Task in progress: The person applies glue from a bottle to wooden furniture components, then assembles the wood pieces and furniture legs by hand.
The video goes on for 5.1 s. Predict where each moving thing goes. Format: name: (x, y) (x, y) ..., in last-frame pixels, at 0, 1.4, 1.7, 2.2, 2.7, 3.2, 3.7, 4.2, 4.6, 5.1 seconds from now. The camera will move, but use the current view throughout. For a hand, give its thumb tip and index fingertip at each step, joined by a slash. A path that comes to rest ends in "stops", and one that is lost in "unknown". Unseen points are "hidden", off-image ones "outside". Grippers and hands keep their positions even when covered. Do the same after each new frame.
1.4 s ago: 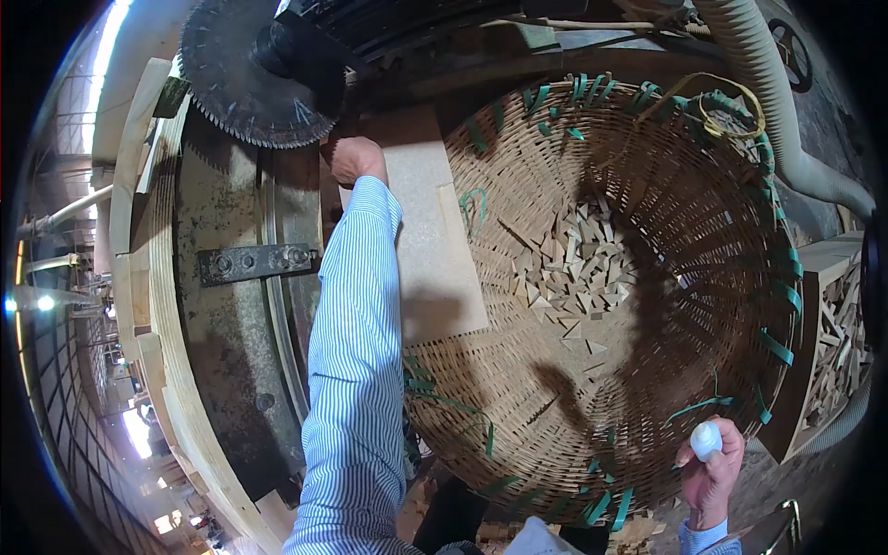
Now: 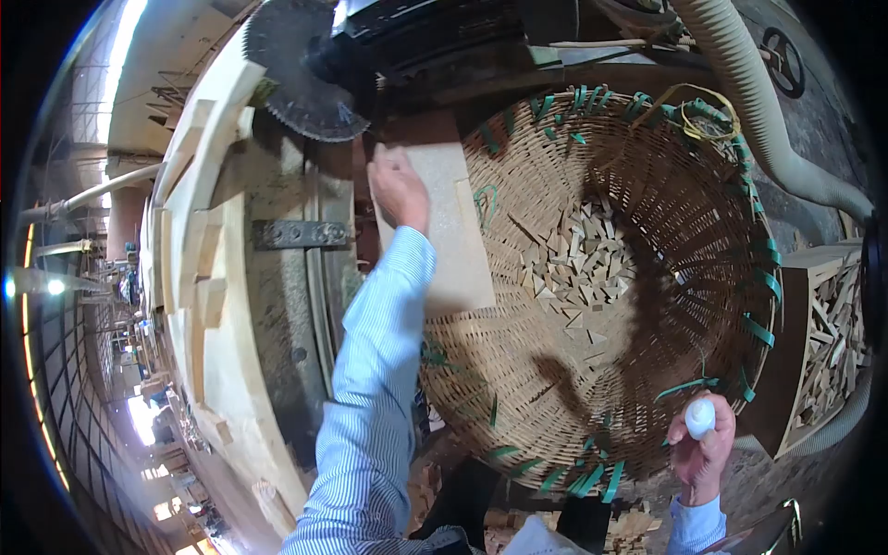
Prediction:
small white glue bottle: (701, 416) (372, 161) (375, 156) hidden hidden hidden hidden hidden hidden hidden
left hand: (398, 148)/(379, 146) (290, 486)/(270, 457) (294, 486)/(278, 464) (286, 482)/(273, 466) (286, 487)/(271, 470) (292, 489)/(274, 469) (297, 493)/(275, 468) (285, 490)/(267, 465) stops
right hand: (712, 436)/(695, 404) (373, 138)/(383, 137) (380, 137)/(389, 137) (379, 131)/(389, 134) (383, 131)/(392, 135) (384, 130)/(393, 134) (374, 126)/(398, 130) (377, 126)/(401, 132) (376, 126)/(402, 131) (371, 140)/(385, 139)

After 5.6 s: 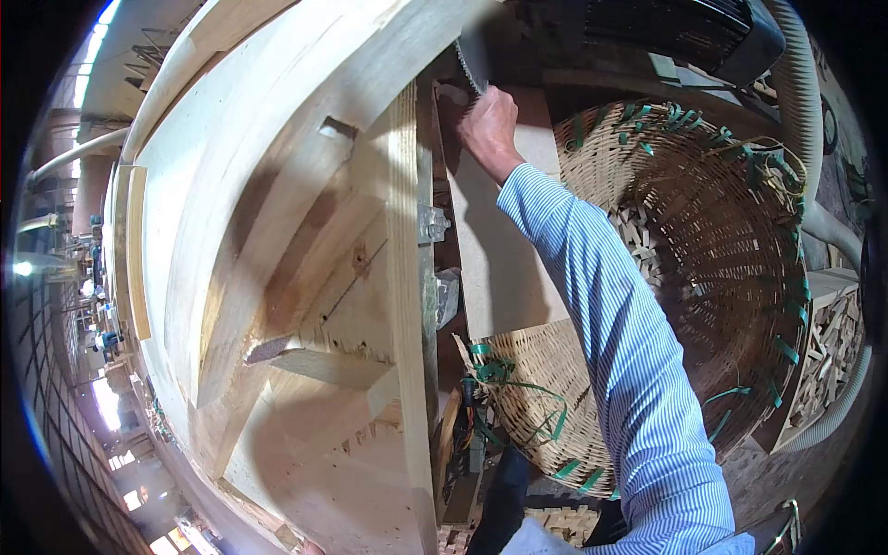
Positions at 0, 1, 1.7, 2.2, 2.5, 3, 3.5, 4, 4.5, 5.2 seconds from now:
small white glue bottle: hidden hidden (472, 107) (493, 121) (528, 148) (576, 177) (502, 105) (509, 271) (481, 281) (523, 305)
left hand: outside/(322, 534) outside/(326, 534) outside/(324, 532) outside/(319, 527) outside/(315, 526) outside/(318, 540) outside/(313, 532) outside/(333, 550) outside/(338, 550) outside
right hand: (459, 100)/(470, 101) (456, 98)/(466, 98) (470, 113)/(483, 111) (489, 127)/(501, 127) (543, 150)/(532, 154) (597, 181)/(576, 173) (507, 111)/(510, 109) (517, 280)/(516, 266) (484, 294)/(490, 275) (531, 305)/(522, 299)

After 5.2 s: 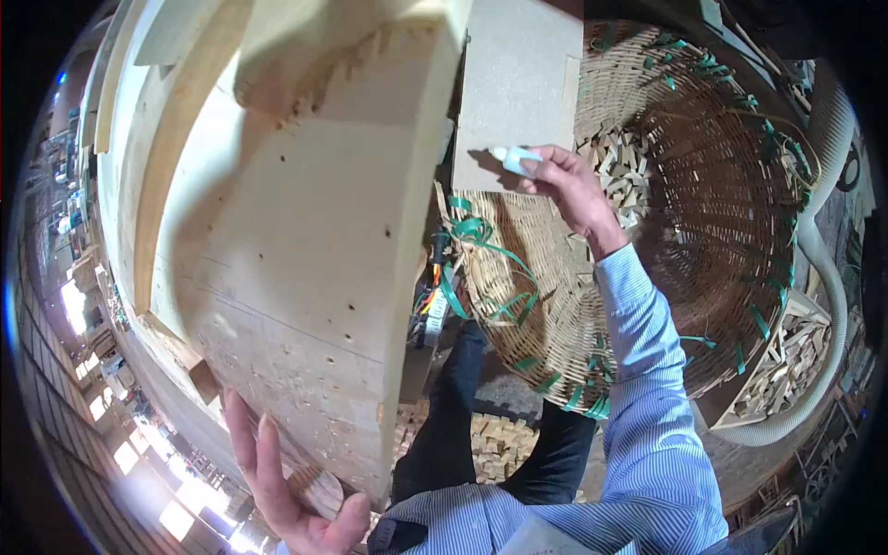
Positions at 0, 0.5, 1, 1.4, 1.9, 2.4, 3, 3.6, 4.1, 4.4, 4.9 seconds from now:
small white glue bottle: (519, 161) (481, 205) (470, 208) (471, 209) (483, 208) (575, 253) (738, 448) (723, 461) (719, 442) (750, 400) (708, 404)
right hand: (528, 161)/(519, 155) (480, 217)/(488, 207) (470, 218)/(485, 203) (472, 219)/(488, 201) (480, 220)/(495, 207) (583, 264)/(574, 241) (742, 465)/(736, 428) (726, 471)/(722, 446) (725, 449)/(718, 425) (755, 420)/(745, 384) (716, 423)/(705, 388)

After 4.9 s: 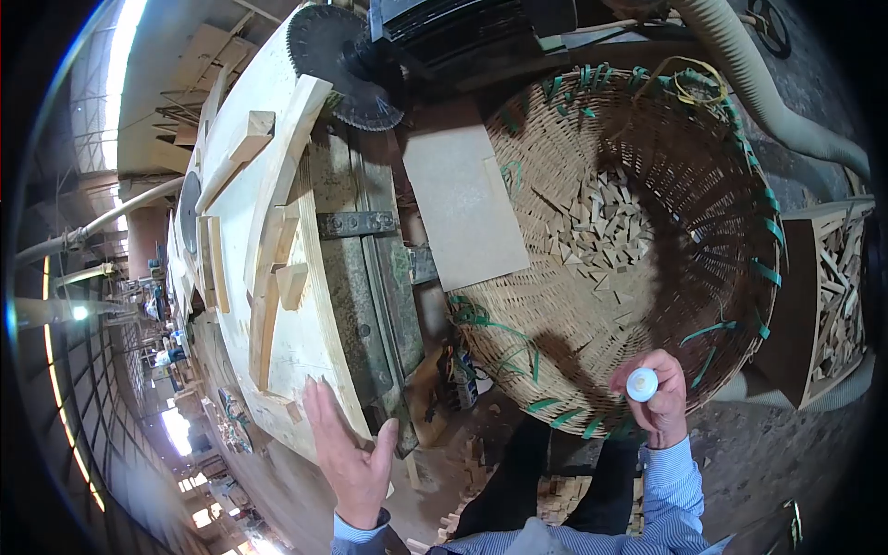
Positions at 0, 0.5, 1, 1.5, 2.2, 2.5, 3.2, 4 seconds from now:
small white glue bottle: (641, 384) (702, 427) (760, 499) outside (345, 539) (359, 476) hidden hidden
left hand: (386, 427)/(318, 384) (389, 422)/(326, 385) (580, 544)/(558, 522) outside (352, 543)/(342, 535) (366, 480)/(351, 469) unknown
right hand: (655, 401)/(640, 371) (704, 448)/(700, 411) (745, 522)/(773, 481) outside (378, 547)/(395, 519) (365, 534)/(387, 519) stops

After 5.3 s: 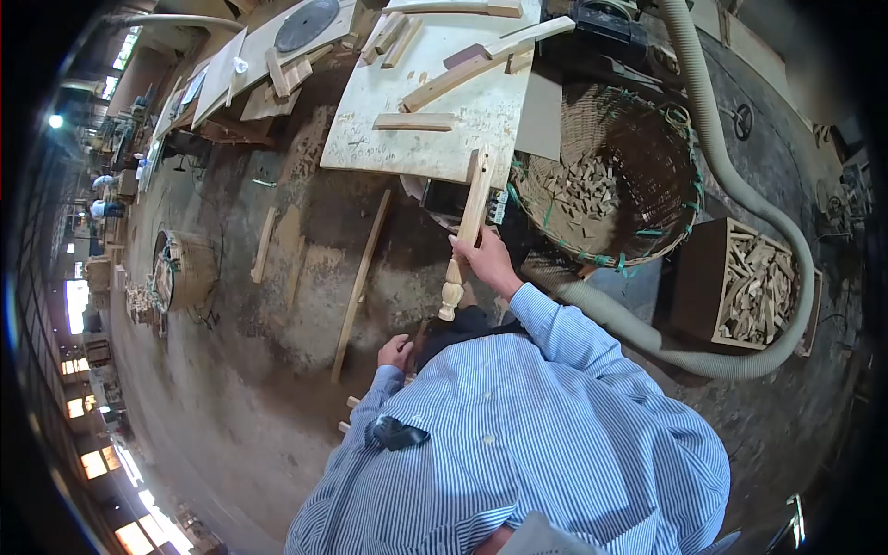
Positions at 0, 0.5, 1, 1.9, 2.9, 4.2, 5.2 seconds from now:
curved wooden leg with square block end: (452, 8) (452, 8) (452, 8) (452, 8) (452, 8) (457, 9) (526, 193)
left hand: (413, 342)/(405, 335) (367, 259)/(364, 247) (381, 144)/(376, 127) (417, 115)/(409, 96) (415, 116)/(409, 96) (439, 11)/(441, 1) (483, 163)/(508, 148)
right hand: (454, 239)/(465, 239) (454, 238)/(468, 238) (459, 236)/(474, 232) (461, 242)/(479, 231) (466, 235)/(485, 227) (455, 223)/(478, 222) (473, 253)/(507, 247)

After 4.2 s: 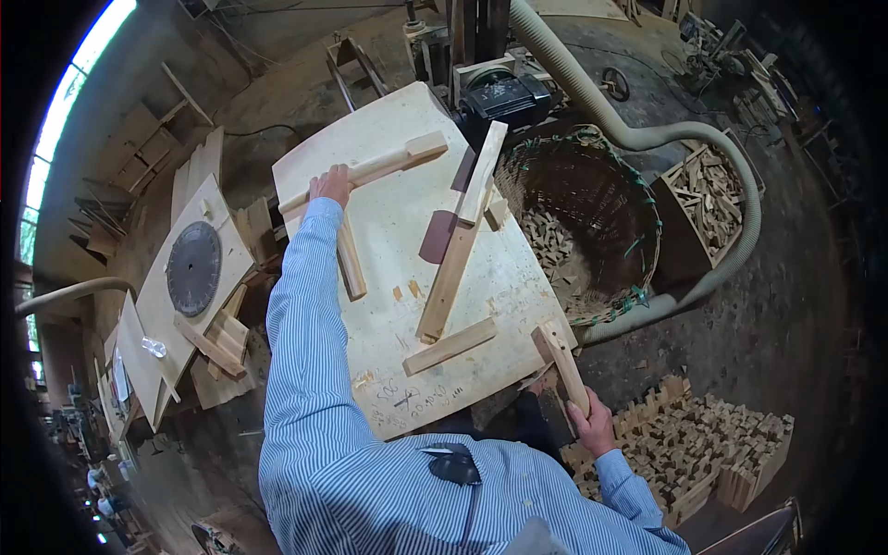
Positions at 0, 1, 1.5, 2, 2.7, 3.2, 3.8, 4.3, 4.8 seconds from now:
curved wooden leg with square block end: (366, 172) (624, 347) (699, 298) (632, 301) (528, 184) (490, 163) (486, 168) (513, 184) hidden
left hand: (351, 187)/(344, 172) (589, 358)/(609, 335) (707, 354)/(699, 340) (612, 360)/(609, 337) (600, 382)/(594, 369) (595, 392)/(591, 380) (595, 398)/(582, 390) (595, 383)/(591, 373) (595, 408)/(581, 402)
right hand: (572, 405)/(582, 387) (604, 412)/(613, 384) (649, 414)/(669, 378) (648, 359)/(644, 365) (554, 219)/(557, 221) (496, 175)/(498, 172) (496, 179)/(492, 170) (532, 207)/(530, 194) (482, 165)/(480, 160)

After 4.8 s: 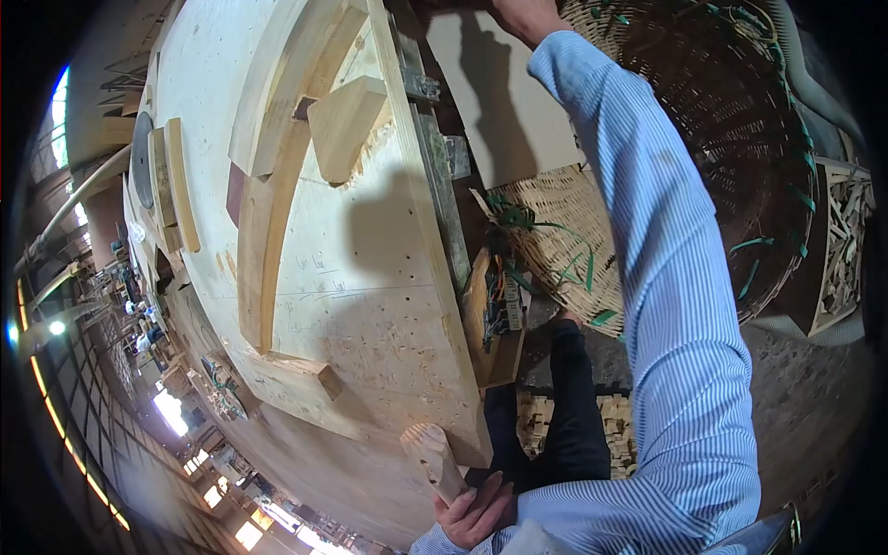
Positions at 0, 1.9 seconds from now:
right hand: outside (565, 6)/outside

